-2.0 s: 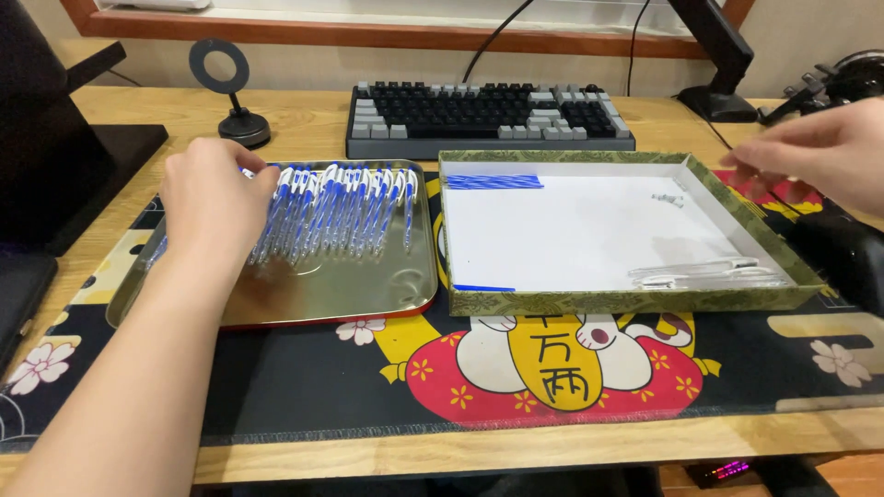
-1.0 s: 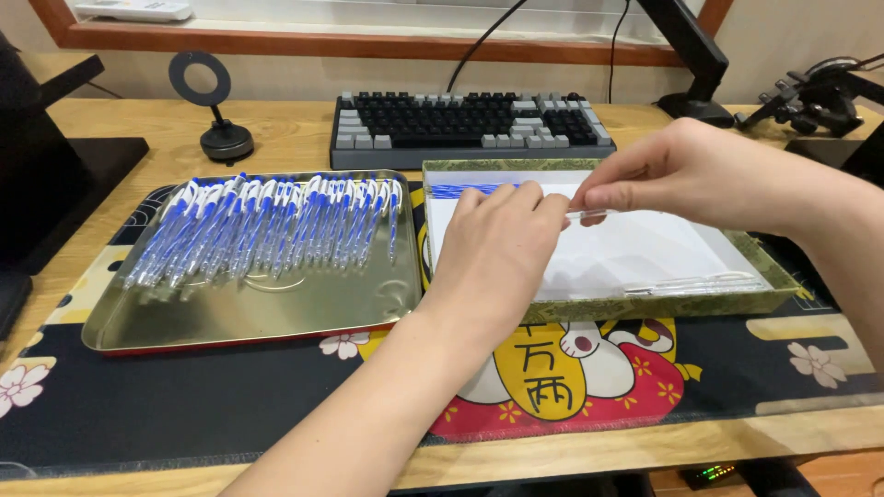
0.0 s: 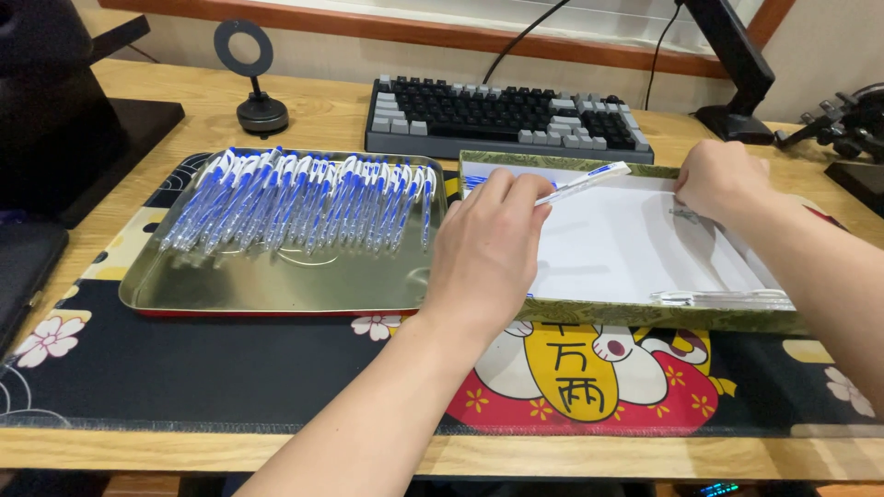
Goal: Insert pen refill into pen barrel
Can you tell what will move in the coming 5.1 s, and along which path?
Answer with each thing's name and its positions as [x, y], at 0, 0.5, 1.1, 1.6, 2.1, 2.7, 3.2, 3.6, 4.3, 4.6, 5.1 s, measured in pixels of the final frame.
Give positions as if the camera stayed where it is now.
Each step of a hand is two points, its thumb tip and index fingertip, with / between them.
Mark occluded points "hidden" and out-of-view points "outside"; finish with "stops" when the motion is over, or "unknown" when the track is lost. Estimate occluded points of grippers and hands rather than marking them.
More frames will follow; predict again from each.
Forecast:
clear pen barrel with white clip: [551, 196] [555, 180] [538, 186] [532, 184] [503, 172] [489, 168] [491, 169] [489, 175] [504, 196] [501, 188] [487, 175]
thin blue ink refill: hidden hidden hidden hidden hidden hidden hidden [545, 229] [595, 161] [581, 148] [598, 146]
small metal spring: [677, 208] [666, 142] [618, 149] [606, 147] hidden hidden hidden hidden hidden hidden hidden
left hand: [542, 211]/[545, 196] [542, 200]/[556, 169] [535, 197]/[540, 182] [539, 192]/[538, 176] [511, 169]/[509, 160] [499, 170]/[494, 161] [500, 171]/[498, 162] [495, 189]/[494, 170] [515, 195]/[511, 196] [515, 191]/[510, 195] [523, 183]/[501, 168]
right hand: [693, 190]/[677, 198] [684, 149]/[664, 148] [632, 141]/[628, 139] [617, 143]/[611, 140] [524, 209]/[513, 189] [499, 203]/[503, 193] [503, 202]/[505, 192] [531, 236]/[538, 215] [570, 169]/[573, 182] [576, 154]/[561, 162] [599, 135]/[583, 145]

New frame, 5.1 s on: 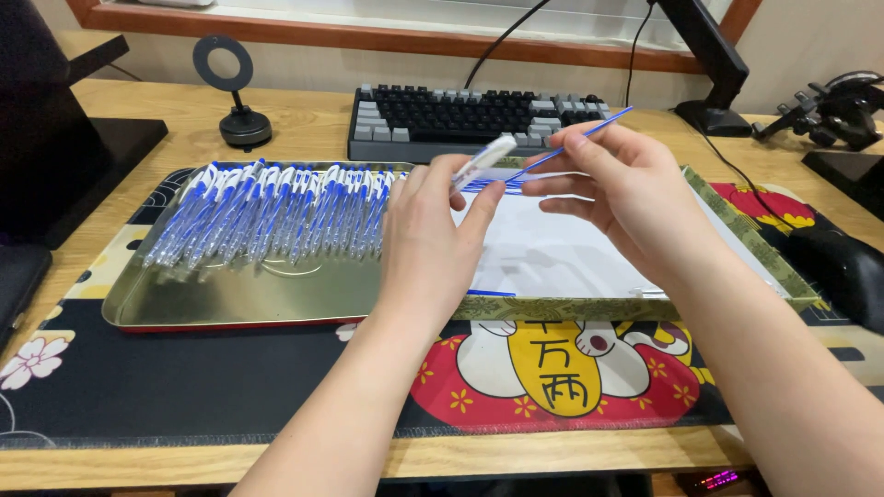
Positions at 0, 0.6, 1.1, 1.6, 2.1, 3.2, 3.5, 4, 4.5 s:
clear pen barrel with white clip: [460, 179] [461, 189] [461, 188] [456, 186] [457, 187] [489, 199] stops
thin blue ink refill: [566, 146] [603, 121] [589, 127] hidden hidden hidden hidden hidden hidden
blue pen plunger: hidden [490, 293] [490, 293] [490, 293] [489, 294] [570, 137] [576, 127] [573, 138] [568, 149]
left hand: [495, 185]/[474, 172] [473, 191]/[474, 183] [477, 188]/[476, 182] [477, 183]/[469, 180] [477, 185]/[468, 182] [508, 198]/[502, 185] [502, 195]/[498, 188] stops
right hand: [566, 135]/[552, 146] [611, 105]/[594, 114] [591, 117]/[574, 125] [513, 222]/[509, 233] [504, 295]/[499, 291] [552, 150]/[548, 143] [560, 139]/[553, 139] [548, 146]/[542, 171] [601, 129]/[588, 143]

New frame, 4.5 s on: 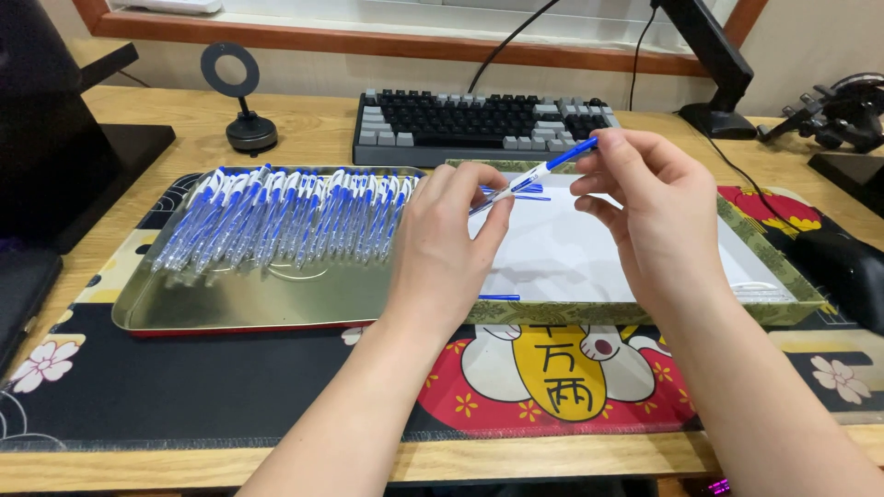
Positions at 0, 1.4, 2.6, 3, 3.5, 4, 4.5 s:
clear pen barrel with white clip: [489, 202] [488, 191] [486, 196] [471, 190] [292, 185] hidden hidden
blue pen plunger: [572, 153] [540, 169] [542, 181] [527, 168] hidden hidden hidden
left hand: [504, 200]/[501, 192] [509, 190]/[499, 183] [512, 197]/[494, 181] [483, 191]/[475, 180] [304, 196]/[295, 181] [432, 175]/[435, 163] [488, 220]/[495, 230]
right hand: [605, 134]/[592, 147] [586, 174]/[563, 172] [590, 169]/[564, 171] [611, 173]/[584, 171] [604, 177]/[582, 172] [700, 193]/[687, 211] [688, 288]/[683, 290]

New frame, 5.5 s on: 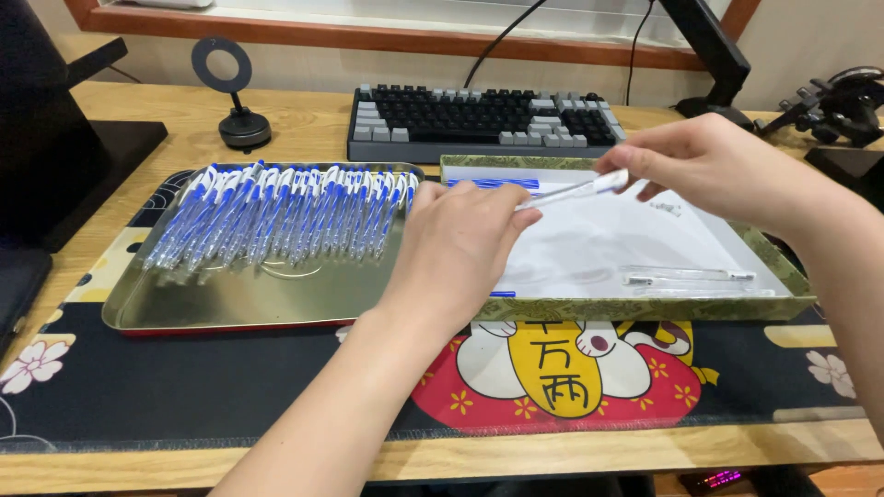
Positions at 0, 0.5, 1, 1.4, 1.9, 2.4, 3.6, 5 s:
clear pen barrel with white clip: [541, 200] [531, 192] [531, 190] [521, 172] [523, 172] [506, 183] [495, 197] [467, 178]
small metal spring: hidden hidden hidden hidden [655, 199] [665, 158] [571, 149] hidden
left hand: [533, 212]/[508, 228] [528, 211]/[515, 212] [522, 212]/[517, 212] [510, 203]/[504, 202] [509, 205]/[504, 210] [492, 202]/[495, 194] [488, 207]/[493, 194] [474, 187]/[473, 173]
right hand: [616, 154]/[598, 177] [662, 206]/[649, 214] [662, 208]/[658, 203] [668, 205]/[651, 205] [666, 197]/[651, 197] [679, 157]/[659, 160] [581, 140]/[577, 139] [543, 173]/[545, 185]

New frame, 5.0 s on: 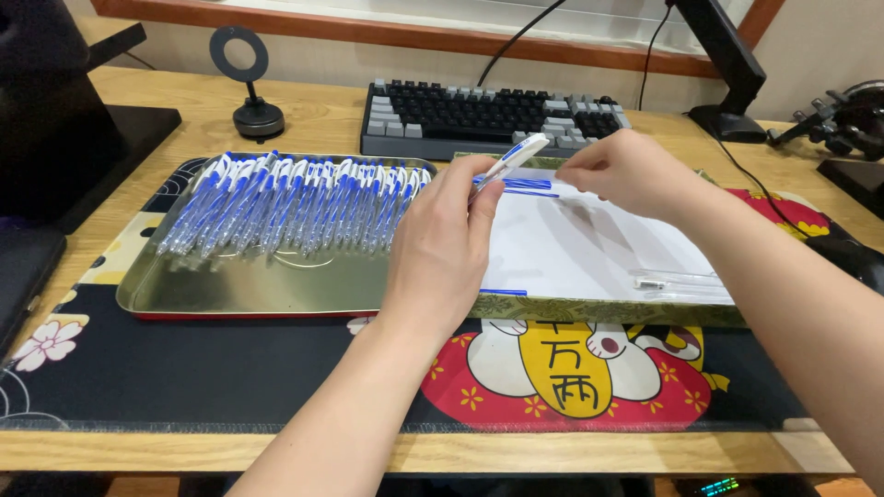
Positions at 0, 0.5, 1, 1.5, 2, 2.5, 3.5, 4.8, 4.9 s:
clear pen barrel with white clip: [486, 175] [479, 184] [479, 202] [482, 203] [471, 206] [475, 200] [463, 184] [462, 195] [461, 196]
thin blue ink refill: [514, 192] [508, 202] [567, 225] [615, 166] [645, 125] [613, 124] hidden hidden hidden
left hand: [493, 184]/[492, 171] [494, 186]/[483, 177] [496, 206]/[488, 203] [512, 203]/[501, 199] [496, 203]/[490, 200] [498, 196]/[506, 187] [489, 177]/[497, 169] stops
right hand: [559, 174]/[559, 186] [536, 204]/[532, 197] [578, 246]/[579, 239] [605, 182]/[576, 182] [633, 115]/[620, 108] [614, 108]/[605, 109] [516, 244]/[521, 268] [489, 288]/[492, 286] [488, 284]/[494, 281]

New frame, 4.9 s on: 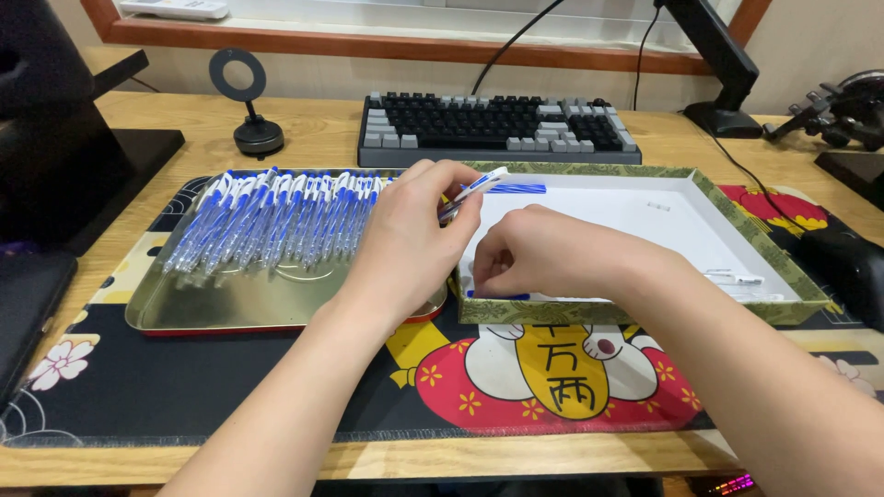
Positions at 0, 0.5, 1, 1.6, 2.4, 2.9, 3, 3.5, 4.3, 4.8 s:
clear pen barrel with white clip: [447, 207] [442, 205] [443, 209] [448, 207] [464, 207] [463, 198] [463, 198] [476, 189] [456, 189] [463, 192]
blue pen plunger: [497, 294] [529, 290] [522, 293] [557, 186] [553, 148] [551, 153] [552, 154] [538, 160] [508, 181] [528, 178]
left hand: [476, 193]/[480, 178] [467, 190]/[472, 176] [467, 193]/[470, 180] [475, 195]/[483, 188] [492, 200]/[502, 188] [491, 191]/[503, 175] [491, 191]/[503, 172] [503, 188]/[514, 168] [478, 193]/[471, 183] [491, 200]/[484, 166]
right hand: [479, 293]/[486, 290] [509, 266]/[496, 256] [506, 287]/[502, 281] [571, 159]/[561, 155] [583, 118]/[572, 116] [578, 136]/[572, 138] [578, 138]/[570, 139] [554, 149]/[544, 157] [574, 175]/[536, 175] [573, 177]/[532, 174]

